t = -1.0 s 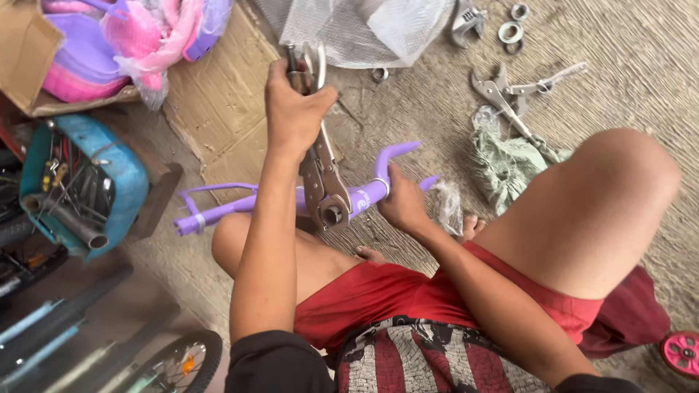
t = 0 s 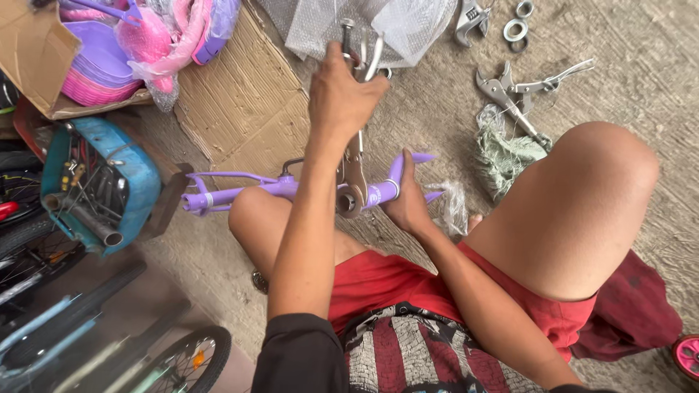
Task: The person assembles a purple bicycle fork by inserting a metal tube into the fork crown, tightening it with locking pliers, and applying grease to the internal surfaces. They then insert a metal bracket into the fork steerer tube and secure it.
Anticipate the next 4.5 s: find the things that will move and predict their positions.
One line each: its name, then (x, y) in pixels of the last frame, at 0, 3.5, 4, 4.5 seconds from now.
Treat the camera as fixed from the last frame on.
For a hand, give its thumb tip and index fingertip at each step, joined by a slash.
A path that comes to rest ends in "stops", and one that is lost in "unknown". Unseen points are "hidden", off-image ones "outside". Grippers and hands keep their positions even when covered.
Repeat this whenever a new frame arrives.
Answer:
purple bicycle frame with fork: (293, 190) hidden hidden (283, 118)
large locking pliers with black grip: (354, 142) (426, 67) (359, 90) (281, 119)
right hand: (377, 194)/(412, 145) (444, 73)/(439, 51) (360, 133)/(403, 111) (306, 141)/(309, 108)

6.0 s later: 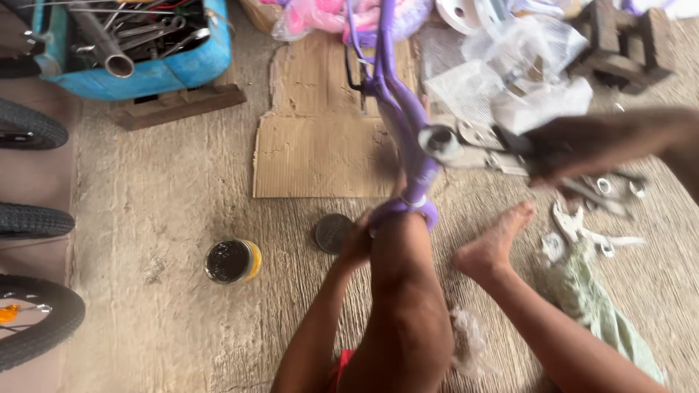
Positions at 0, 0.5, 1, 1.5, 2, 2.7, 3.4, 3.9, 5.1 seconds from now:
purple bicycle frame with fork: (402, 115) (401, 113) (401, 114) (404, 114) (409, 114) (402, 120) (426, 183) (419, 185) (415, 160)
large locking pliers with black grip: (508, 153) (512, 166) (514, 166) (509, 179) (504, 156) (500, 168) (594, 296) (579, 333) (460, 286)
left hand: (399, 228)/(379, 195) (395, 221)/(387, 203) (377, 213)/(384, 210) (385, 213)/(397, 206) (404, 244)/(392, 212) (420, 219)/(446, 205) (462, 324)/(495, 320) (473, 323)/(499, 314) (474, 262)/(486, 255)
right hand: (463, 184)/(459, 184) (552, 189)/(511, 170) (538, 190)/(514, 175) (531, 203)/(515, 190) (522, 193)/(532, 174) (525, 211)/(510, 186) (676, 288)/(570, 258) (677, 302)/(585, 295) (552, 221)/(518, 189)

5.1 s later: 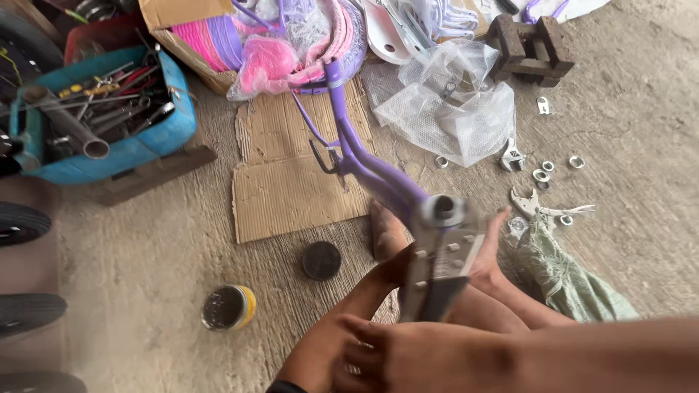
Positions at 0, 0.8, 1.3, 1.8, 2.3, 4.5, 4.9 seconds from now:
purple bicycle frame with fork: (377, 177) (347, 121) (388, 198) (402, 204) (386, 184) (378, 216) (395, 216)
large locking pliers with black grip: (437, 278) (407, 215) (440, 187) (458, 202) (417, 185) hidden (410, 173)
left hand: (450, 256)/(459, 248) (449, 283)/(457, 277) (457, 296)/(465, 289) (460, 307)/(468, 303) (447, 294)/(453, 290) (399, 283)/(381, 275) (409, 284)/(391, 275)
right hand: (495, 201)/(466, 182) (298, 172)/(268, 139) (365, 117)/(364, 113) (409, 147)/(413, 151) (391, 133)/(388, 139) unknown

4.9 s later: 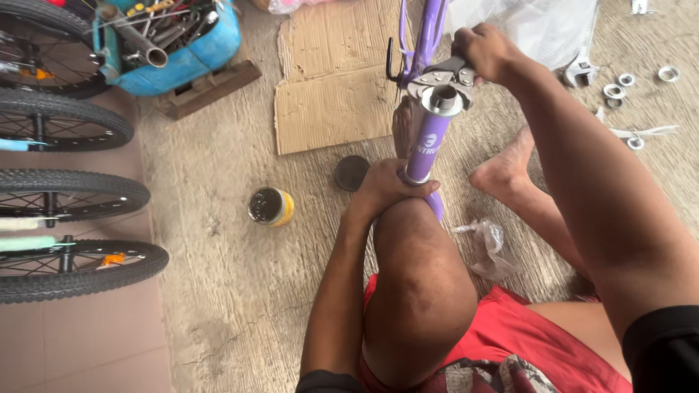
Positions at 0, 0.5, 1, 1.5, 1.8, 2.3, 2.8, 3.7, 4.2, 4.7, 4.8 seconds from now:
purple bicycle frame with fork: (428, 120) (443, 104) (468, 62) (486, 64) (484, 71) (473, 58) (476, 58) (451, 82) (444, 74) (448, 67) (449, 65)
large locking pliers with black grip: (450, 74) (504, 72) (551, 86) (541, 102) (554, 108) (550, 122) (549, 141) (517, 156) (495, 152) (492, 136) (494, 136)
left hand: (435, 188)/(420, 183) (448, 178)/(432, 175) (466, 179)/(451, 157) (475, 181)/(460, 174) (480, 180)/(463, 175) (475, 173)/(458, 174) (472, 172)/(455, 172) (455, 200)/(439, 192) (440, 193)/(427, 184) (441, 183)/(424, 172) (440, 183)/(423, 174)
right hand: (453, 25)/(450, 55) (535, 26)/(531, 65) (579, 71)/(583, 82) (569, 92)/(562, 126) (560, 136)/(586, 145) (570, 164)/(613, 172) (563, 194)/(613, 209) (569, 205)/(529, 186) (539, 194)/(499, 187) (534, 179)/(502, 174) (531, 179)/(498, 175)

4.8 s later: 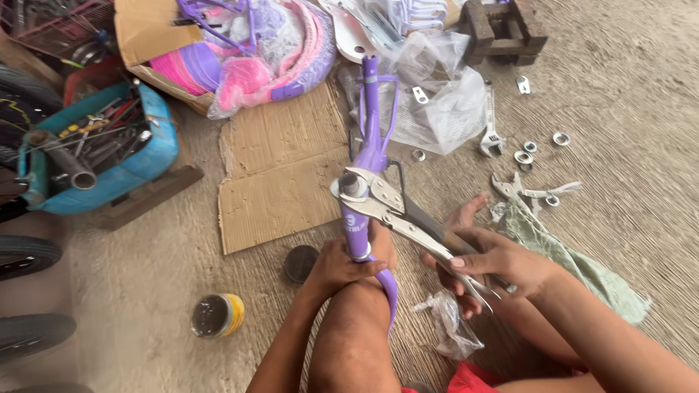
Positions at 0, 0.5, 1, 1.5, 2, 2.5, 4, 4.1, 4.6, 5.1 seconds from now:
purple bicycle frame with fork: (370, 158) (372, 159) (352, 166) (366, 177) (372, 188) (370, 187) (370, 193) (369, 190) (376, 189) (376, 192)
large locking pliers with black grip: (415, 224) (423, 218) (386, 222) (415, 237) (426, 263) (422, 265) (412, 292) (412, 288) (423, 296) (429, 284)
left hand: (382, 267)/(367, 258) (389, 264)/(367, 255) (370, 265)/(357, 267) (377, 286)/(368, 272) (381, 288)/(381, 281) (378, 282)/(369, 272) (384, 289)/(380, 278) (384, 290)/(382, 275) (388, 283)/(387, 270) (391, 281)/(384, 278)
right hand: (454, 261)/(430, 256) (459, 251)/(436, 240) (423, 244)/(402, 237) (454, 276)/(425, 251) (460, 294)/(431, 271) (504, 165)/(450, 198) (454, 203)/(416, 210) (453, 212)/(415, 220) (453, 207)/(430, 204) (437, 287)/(422, 265)

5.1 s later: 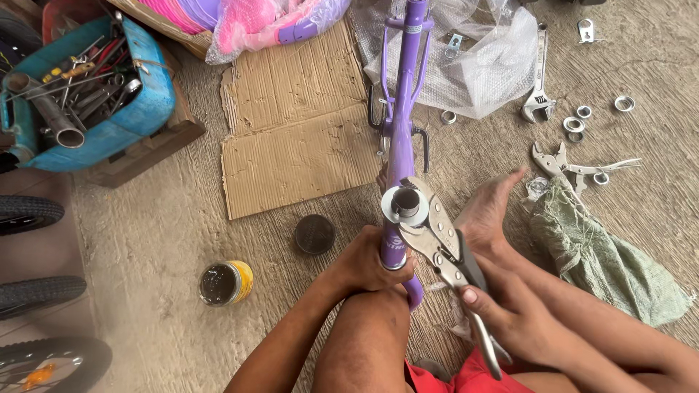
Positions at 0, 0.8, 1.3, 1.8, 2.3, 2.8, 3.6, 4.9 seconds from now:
purple bicycle frame with fork: (401, 162) (396, 155) (391, 155) (371, 159) (382, 159) (414, 162) (413, 161) (362, 184)
large locking pliers with black grip: (453, 267) (509, 245) (489, 256) (451, 264) (442, 272) (456, 268) (473, 274) (462, 235)
left hand: (412, 263)/(404, 258) (409, 266)/(399, 246) (388, 275)/(376, 262) (385, 279)/(391, 249) (382, 288)/(388, 261) (396, 278)/(390, 266) (392, 285)/(391, 246) (357, 385)/(362, 326)
right hand: (466, 278)/(448, 248) (588, 284)/(523, 228) (564, 307)/(563, 284) (518, 240)/(525, 204) (515, 174)/(517, 182) (489, 190)/(510, 166) (530, 273)/(510, 233) (565, 361)/(583, 239)

